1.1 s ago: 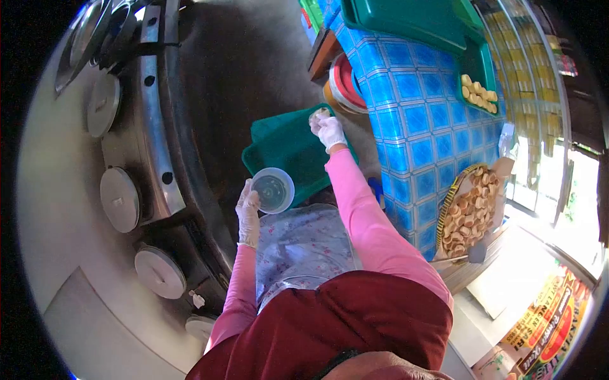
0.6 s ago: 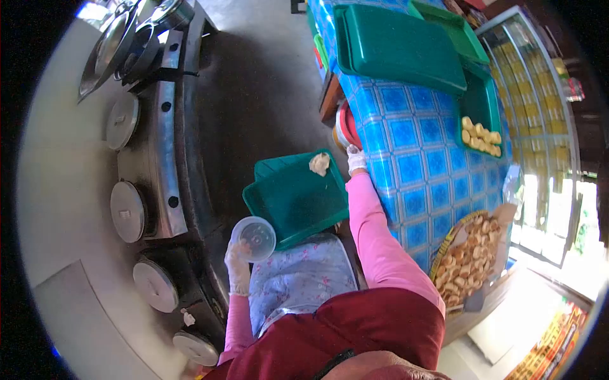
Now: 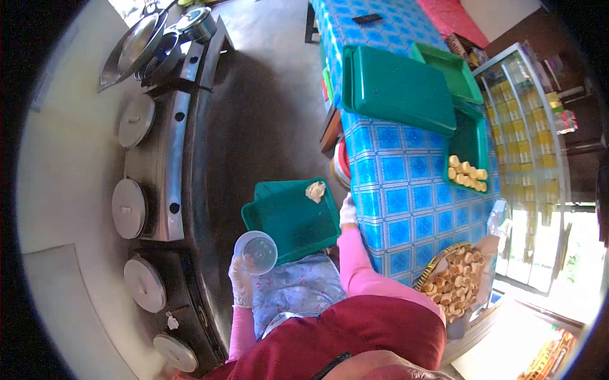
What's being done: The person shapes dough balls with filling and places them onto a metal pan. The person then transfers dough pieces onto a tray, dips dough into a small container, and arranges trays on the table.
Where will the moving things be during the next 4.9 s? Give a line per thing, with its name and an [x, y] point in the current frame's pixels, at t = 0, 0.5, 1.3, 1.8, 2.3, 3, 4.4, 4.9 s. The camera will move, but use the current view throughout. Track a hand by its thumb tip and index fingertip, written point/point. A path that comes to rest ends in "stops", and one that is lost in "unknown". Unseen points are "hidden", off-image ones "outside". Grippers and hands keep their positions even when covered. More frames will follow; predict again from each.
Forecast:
clear plastic container: [256, 253] [231, 241] [223, 232] [216, 224] [263, 307] [272, 162] [416, 20] [416, 21]
blue plastic basin: hidden [355, 270] hidden hidden [292, 337] [262, 168] [415, 20] [415, 22]
left hand: [237, 259]/[241, 252] [214, 239]/[219, 229] [208, 217]/[220, 207] [205, 208]/[220, 201] [270, 288]/[277, 289] [255, 113]/[266, 100] outside/[335, 8] [384, 16]/[386, 24]
right hand: [345, 210]/[350, 194] [337, 266]/[343, 271] [314, 302]/[319, 301] [294, 334]/[298, 330] [311, 317]/[312, 314] [306, 162]/[312, 160] [404, 26]/[407, 30] [459, 78]/[459, 83]

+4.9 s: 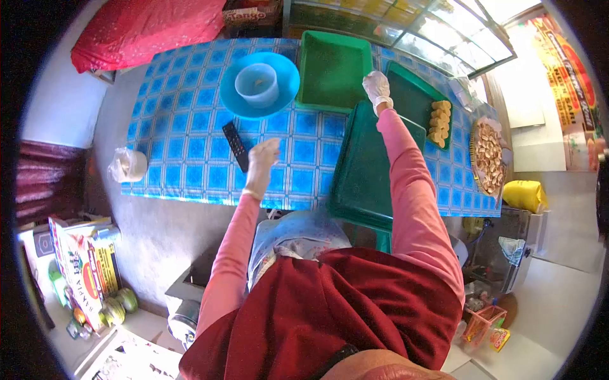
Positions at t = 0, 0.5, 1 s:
light green tray: [334, 72] [333, 70] [342, 57]
left hand: [272, 145]/[277, 143] [310, 103]/[300, 100] [276, 115]/[274, 116]
right hand: [364, 77]/[366, 78] [370, 77]/[372, 78] [375, 58]/[377, 58]

